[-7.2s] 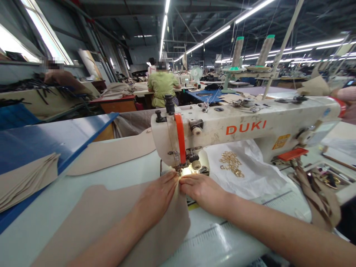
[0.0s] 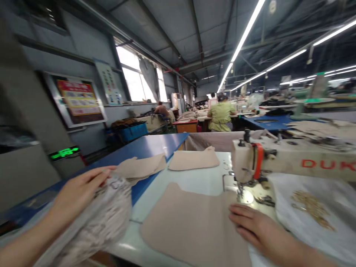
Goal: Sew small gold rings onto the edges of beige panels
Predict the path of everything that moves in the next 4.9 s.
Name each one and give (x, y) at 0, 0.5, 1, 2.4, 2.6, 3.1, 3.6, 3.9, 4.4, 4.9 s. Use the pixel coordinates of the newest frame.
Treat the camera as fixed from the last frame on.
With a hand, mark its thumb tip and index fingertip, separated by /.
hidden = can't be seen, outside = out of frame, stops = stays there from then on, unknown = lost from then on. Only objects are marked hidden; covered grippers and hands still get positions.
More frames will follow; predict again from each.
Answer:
beige fabric panel: (189, 222) (199, 207) stops
small gold ring: hidden hidden hidden (289, 204) (275, 206) (235, 195) (235, 195) (231, 199) (231, 198) (228, 203)
small beige fabric tab: hidden (241, 209) hidden (227, 186) (226, 189) (230, 194) (231, 195) (229, 198) (227, 198) (228, 203)
left hand: (113, 173)/(114, 174) (252, 212)/(243, 216) unknown
right hand: (239, 231)/(227, 220) (248, 221)/(242, 213) (268, 210)/(262, 213) (291, 205)/(288, 206) (277, 207)/(275, 208) (234, 194)/(234, 194) (237, 193)/(233, 192) (232, 198)/(234, 201) (231, 196)/(232, 199) (230, 209)/(232, 206)

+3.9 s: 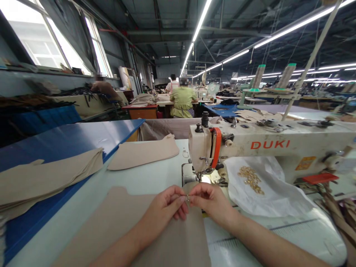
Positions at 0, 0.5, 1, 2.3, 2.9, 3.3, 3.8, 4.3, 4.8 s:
beige fabric panel: (142, 228) (142, 228) (142, 228) (142, 228) (142, 228) (137, 236) (136, 248) (135, 250) (139, 244)
small gold ring: (188, 199) (187, 198) (184, 203) (185, 203) (195, 211) (197, 203) (191, 199) hidden hidden
small beige fabric tab: (186, 198) (183, 199) (184, 204) (188, 203) (199, 212) (201, 204) (194, 199) hidden hidden
left hand: (188, 197)/(186, 202) (190, 199)/(187, 197) (186, 204)/(183, 205) (186, 204)/(183, 204) (186, 203)/(188, 194) (186, 211)/(190, 192) (188, 204)/(192, 200) (191, 198)/(195, 207) (191, 199)/(194, 207)
right hand: (188, 199)/(190, 199) (187, 197)/(189, 198) (186, 211)/(189, 206) (190, 204)/(191, 207) (203, 212)/(204, 218) (205, 205)/(206, 207) (197, 201)/(197, 202) (196, 199)/(197, 201) (213, 229)/(207, 224)

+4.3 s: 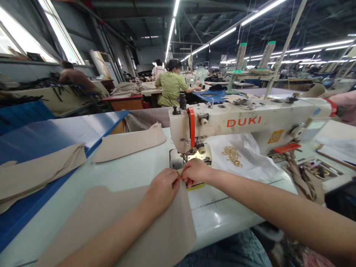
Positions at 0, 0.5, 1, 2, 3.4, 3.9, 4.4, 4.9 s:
beige fabric panel: (122, 225) (125, 219) (128, 212) (130, 208) (128, 215) (141, 195) (141, 185) (143, 188)
left hand: (176, 178)/(180, 185) (176, 179)/(179, 185) (177, 178)/(179, 185) (181, 177)/(182, 185) (179, 180)/(184, 181) (184, 169)/(188, 170) (185, 163)/(188, 166) (184, 164)/(188, 165)
right hand: (182, 179)/(182, 180) (196, 200)/(191, 197) (184, 196)/(185, 194) (184, 197)/(186, 198) (184, 193)/(185, 191) (189, 180)/(188, 178) (189, 174)/(188, 173) (189, 176)/(188, 174)

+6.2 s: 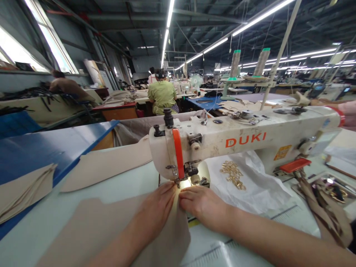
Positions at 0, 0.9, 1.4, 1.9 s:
beige fabric panel: (120, 232) (108, 259) outside outside
left hand: (172, 198)/(181, 191) (168, 200)/(176, 197) (144, 236)/(158, 218) (158, 211)/(162, 212)
right hand: (182, 211)/(182, 209) (182, 218)/(178, 215) (167, 258)/(161, 253) (167, 261)/(162, 256)

